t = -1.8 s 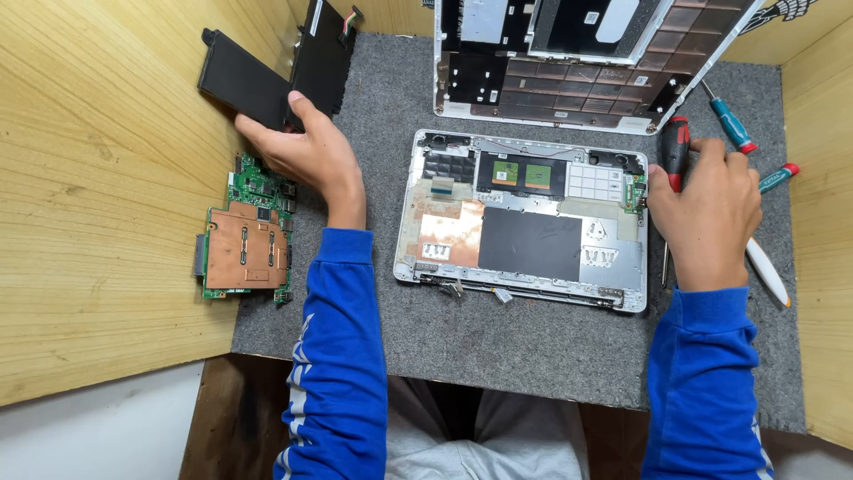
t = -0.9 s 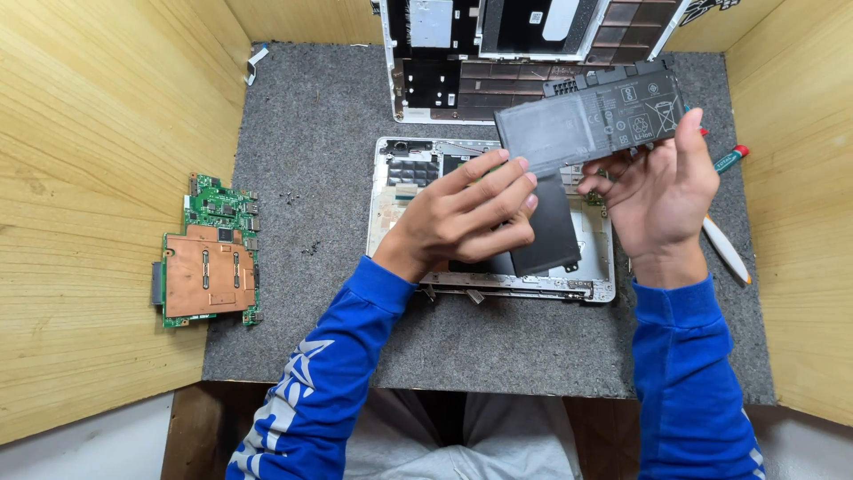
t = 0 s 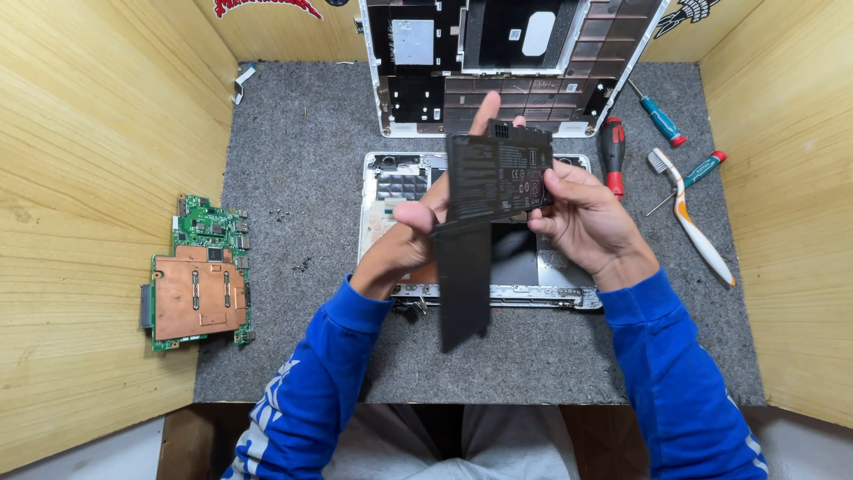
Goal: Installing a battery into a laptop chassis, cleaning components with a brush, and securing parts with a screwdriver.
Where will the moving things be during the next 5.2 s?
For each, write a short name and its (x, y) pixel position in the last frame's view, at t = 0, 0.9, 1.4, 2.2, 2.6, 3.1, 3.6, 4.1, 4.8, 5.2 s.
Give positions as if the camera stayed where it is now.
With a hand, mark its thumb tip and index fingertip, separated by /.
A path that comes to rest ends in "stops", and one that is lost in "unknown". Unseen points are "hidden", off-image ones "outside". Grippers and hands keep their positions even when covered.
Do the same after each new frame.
black L-shaped laptop battery: (486, 187) (515, 184) (516, 183) (516, 185) (519, 190) stops
left hand: (397, 214)/(490, 101) (439, 138)/(444, 129) (439, 146)/(447, 120) (439, 158)/(453, 148) (465, 231)/(472, 147) (459, 215)/(466, 155) (457, 216)/(456, 171) (465, 222)/(458, 182) (462, 201)/(468, 171) (424, 181)/(427, 166)
right hand: (545, 177)/(518, 168) (554, 199)/(536, 181) (549, 199)/(554, 162) (561, 201)/(569, 154) (573, 202)/(569, 160) (567, 201)/(559, 166) (564, 208)/(556, 176) (560, 214)/(553, 180) (551, 233)/(554, 175) (555, 207)/(552, 182)

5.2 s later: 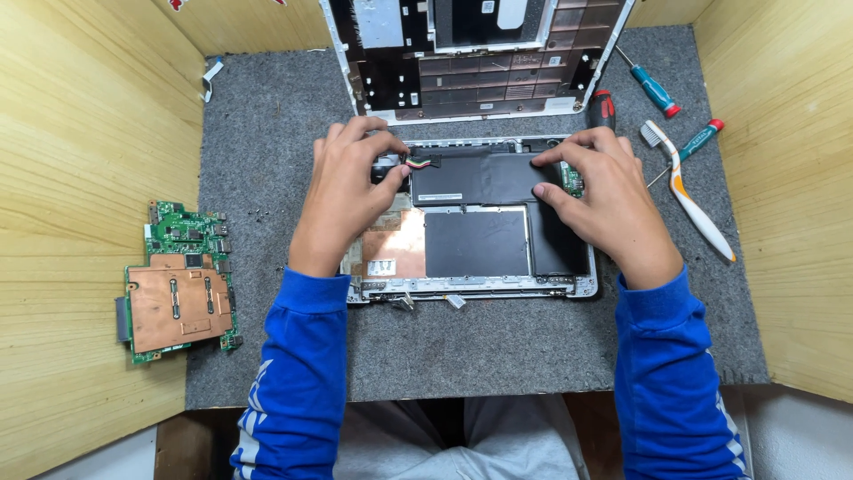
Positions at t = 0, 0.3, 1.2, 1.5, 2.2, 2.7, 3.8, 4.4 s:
white and orange toothbrush: (681, 192) (681, 192) (681, 192) (706, 190) (605, 306) (617, 303) (446, 321) (547, 306)
left hand: (403, 172)/(405, 155) (404, 170)/(409, 152) (385, 167)/(413, 159) (426, 181)/(424, 159) (441, 201)/(452, 165) (419, 222)/(484, 185) (441, 203)/(476, 188) (459, 189)/(470, 173)
right hand: (541, 190)/(537, 164) (578, 167)/(579, 139) (740, 188)/(744, 170) (702, 217)/(715, 212) (608, 338)/(615, 340) (615, 329)/(627, 328) (463, 352)/(470, 354) (555, 324)/(560, 324)

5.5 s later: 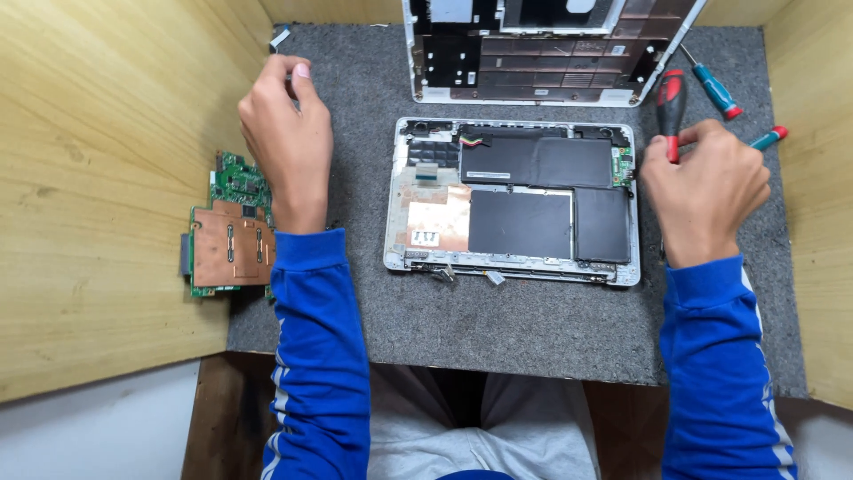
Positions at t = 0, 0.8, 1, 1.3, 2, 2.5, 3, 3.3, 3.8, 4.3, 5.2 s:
red and black screwdriver: (670, 144) (685, 140) (643, 149) (616, 160) (653, 146) (715, 128) (713, 134) (704, 134) (703, 142) (711, 138) (706, 132)
tiny screw: hidden hidden hidden hidden (383, 151) (554, 134) (560, 138) hidden hidden hidden hidden
left hand: (295, 71)/(308, 74) (334, 210)/(319, 205) (334, 233)/(320, 220) (330, 222)/(326, 226) (391, 155)/(395, 157) (553, 136)/(545, 148) (553, 143)/(557, 130) (557, 152)/(563, 142) (356, 208)/(353, 205) (298, 217)/(302, 198) (324, 159)/(324, 162)
right hand: (667, 140)/(681, 147) (698, 126)/(698, 122) (651, 134)/(655, 133) (615, 147)/(618, 148) (658, 133)/(669, 126) (713, 116)/(733, 110) (704, 133)/(727, 119) (703, 131)/(719, 120) (702, 137)/(713, 125) (718, 130)/(719, 124) (706, 124)/(725, 118)

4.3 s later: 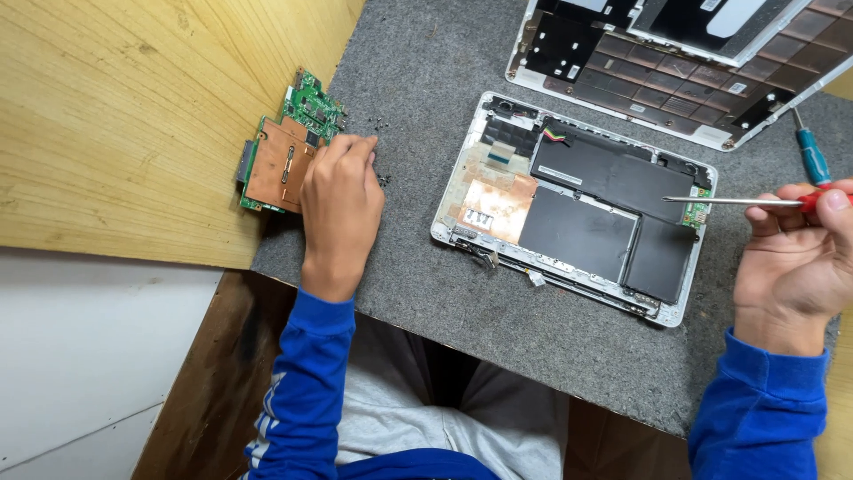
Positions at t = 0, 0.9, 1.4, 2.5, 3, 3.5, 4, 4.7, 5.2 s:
red and black screwdriver: (818, 201) (820, 194) (827, 196) (826, 205) (814, 210) (813, 200) (807, 201) (822, 207) (720, 127)
tiny screw: hidden hidden (662, 156) (656, 161) (651, 160) (655, 153) (655, 147) (656, 193) (602, 188)
left hand: (365, 158)/(374, 139) (411, 106)/(411, 109) (652, 159)/(663, 160) (648, 159)/(656, 163) (648, 160)/(651, 163) (650, 154)/(652, 156) (647, 148)/(656, 148) (623, 138)/(636, 139) (585, 174)/(594, 146)
right hand: (830, 196)/(830, 190) (825, 185)/(844, 185) (828, 184)/(851, 186) (811, 193)/(850, 192) (797, 202)/(841, 199) (796, 189)/(835, 191) (789, 195)/(833, 195) (820, 191)/(847, 183) (684, 109)/(708, 93)

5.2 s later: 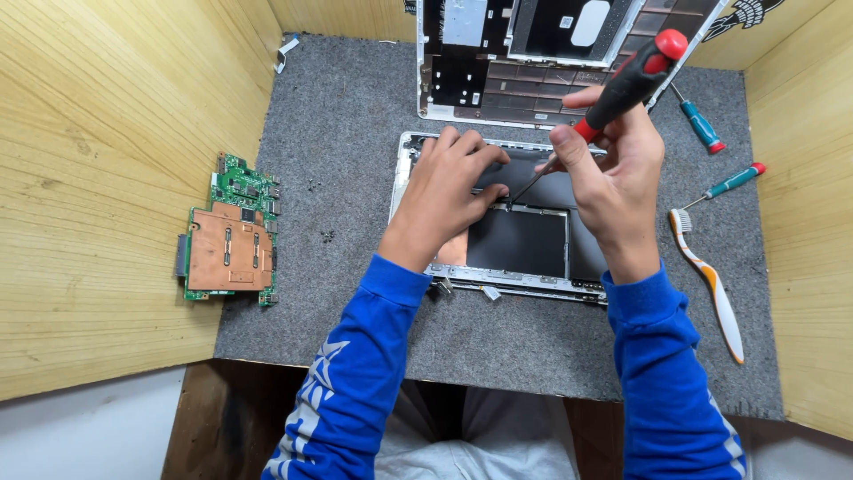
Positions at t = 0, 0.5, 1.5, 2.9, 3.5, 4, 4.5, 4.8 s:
red and black screwdriver: (586, 131) (576, 153) (557, 165) (547, 149) (557, 166) (539, 148) (544, 159) (545, 156)
left hand: (504, 189)/(503, 163) (501, 189)/(502, 169) (522, 204)/(522, 199) (527, 190)/(536, 186) (535, 195)/(531, 197) (524, 186)/(534, 186) (532, 194)/(533, 192) (538, 190)/(532, 190)
right hand: (553, 123)/(569, 105) (555, 147)/(571, 122) (528, 166)/(548, 141) (544, 159)/(535, 131) (523, 175)/(552, 151) (535, 167)/(530, 122) (531, 169)/(528, 142) (533, 166)/(532, 128)

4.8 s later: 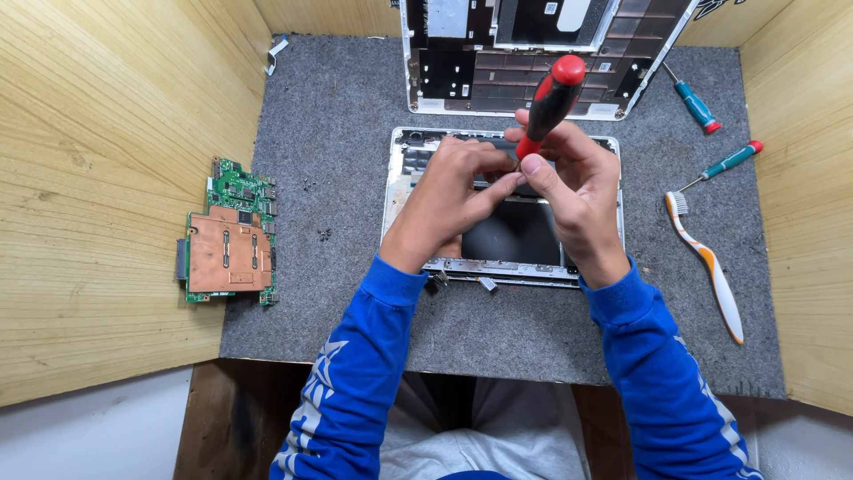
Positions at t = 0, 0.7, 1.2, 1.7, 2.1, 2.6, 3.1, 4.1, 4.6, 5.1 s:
red and black screwdriver: (529, 145) (523, 149) (552, 151) (585, 135) (642, 119) (633, 120) (615, 129) (634, 129) (640, 129) (628, 136)
left hand: (526, 179)/(521, 179) (523, 184)/(522, 180) (524, 184)/(527, 170) (298, 166)/(295, 159) (293, 179)/(301, 162) (402, 112)/(414, 95) (470, 129)/(453, 127) (477, 129)/(476, 132) (482, 132)/(499, 138) (484, 133)/(502, 132)
right hand: (517, 156)/(515, 118) (508, 160)/(518, 133) (522, 153)/(555, 136) (559, 131)/(589, 118) (615, 113)/(650, 111) (614, 117)/(634, 111) (600, 128)/(628, 114) (628, 126)/(651, 114) (633, 127)/(656, 115) (615, 135)/(648, 122)

